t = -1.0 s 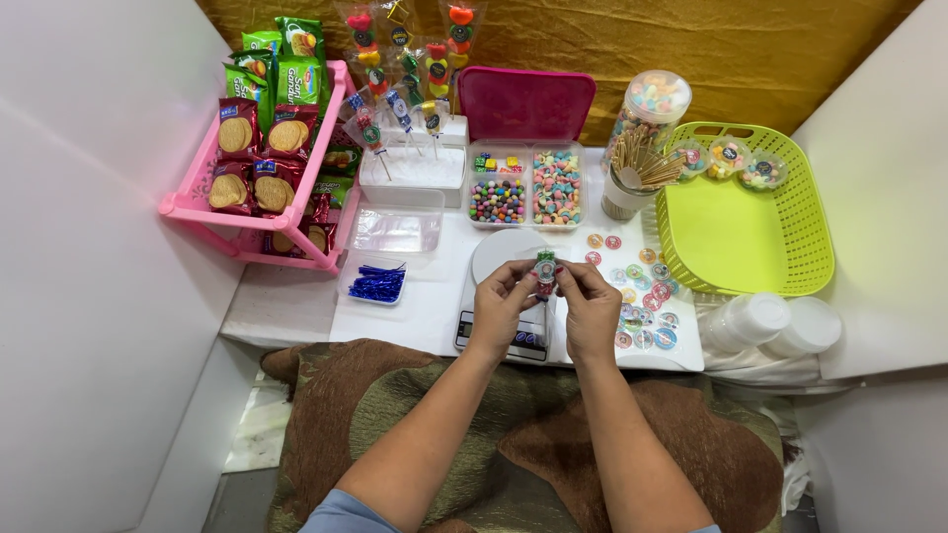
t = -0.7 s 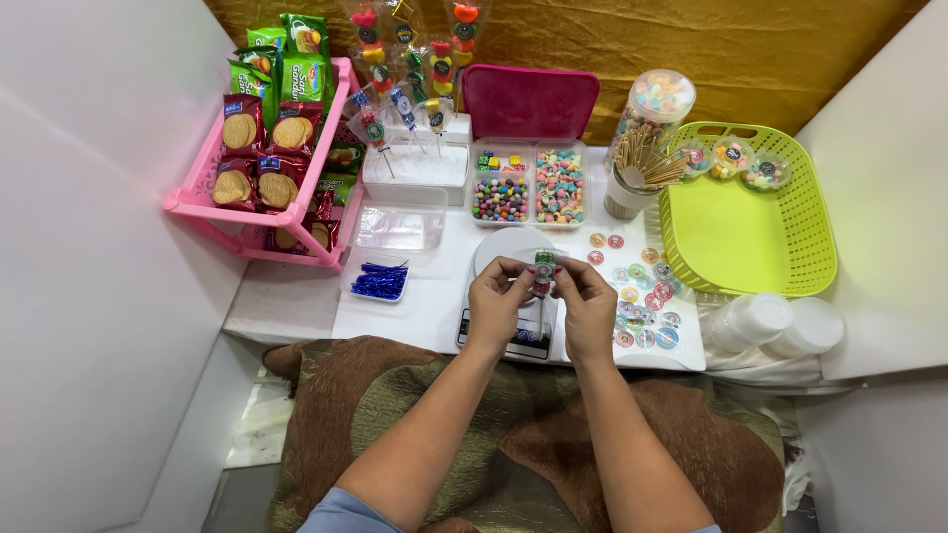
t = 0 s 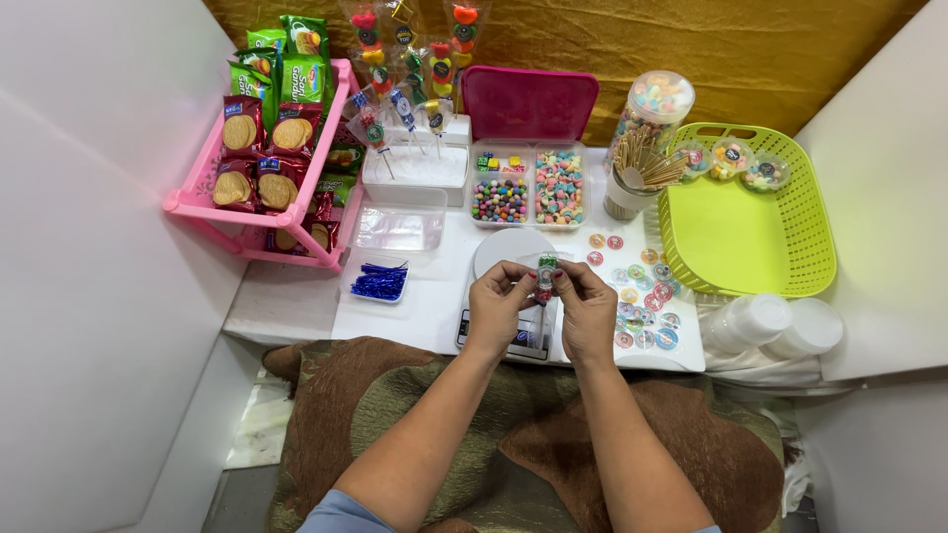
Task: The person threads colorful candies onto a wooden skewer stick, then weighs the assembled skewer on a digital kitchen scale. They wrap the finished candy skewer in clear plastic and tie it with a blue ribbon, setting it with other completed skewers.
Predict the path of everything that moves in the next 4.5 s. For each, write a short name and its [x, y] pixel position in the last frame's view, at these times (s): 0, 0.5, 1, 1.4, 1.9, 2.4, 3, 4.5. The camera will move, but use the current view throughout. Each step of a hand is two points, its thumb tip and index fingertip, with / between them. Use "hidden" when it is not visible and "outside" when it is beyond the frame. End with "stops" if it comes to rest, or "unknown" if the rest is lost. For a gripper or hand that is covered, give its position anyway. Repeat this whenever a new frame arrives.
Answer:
wrapped green and red candy skewer: [545, 278] [546, 277] [547, 283] [543, 280] [528, 269] [533, 278] [523, 278] [488, 247]
left hand: [535, 274]/[535, 276] [535, 271]/[534, 273] [539, 283]/[539, 266] [533, 280]/[533, 264] [516, 270]/[516, 251] [531, 281]/[525, 266] [514, 273]/[509, 264] [477, 247]/[461, 231]
right hand: [552, 269]/[552, 263] [554, 268]/[551, 259] [554, 270]/[555, 267] [550, 271]/[550, 263] [547, 273]/[546, 262] [537, 281]/[539, 273] [528, 288]/[530, 279] [518, 312]/[518, 301]

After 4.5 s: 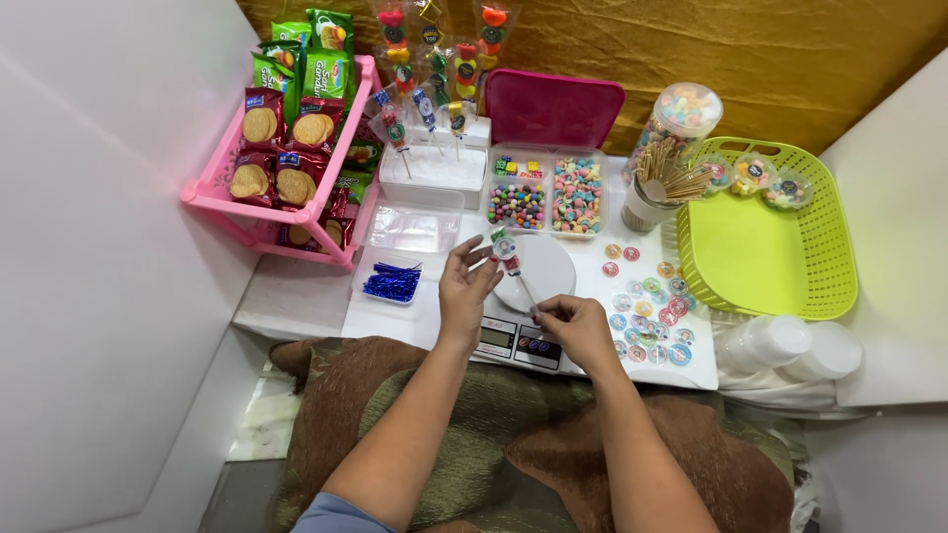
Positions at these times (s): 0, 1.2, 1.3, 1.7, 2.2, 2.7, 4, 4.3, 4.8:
wrapped green and red candy skewer: [507, 255] [423, 125] [431, 127] [438, 127] [446, 135] [448, 139] [455, 132] stops
left hand: [497, 256]/[481, 238] [445, 159]/[438, 150] [448, 156]/[442, 147] [451, 157]/[446, 148] [456, 161]/[450, 150] [459, 166]/[452, 154] [489, 280]/[497, 257] [484, 290]/[488, 270] [477, 291]/[486, 272]
right hand: [533, 322]/[534, 311] [547, 287]/[540, 286] [547, 285]/[540, 284] [546, 281]/[538, 281] [547, 281]/[539, 281] [548, 281]/[540, 280] [549, 294]/[544, 294] [548, 301]/[540, 296] [546, 309]/[536, 302]

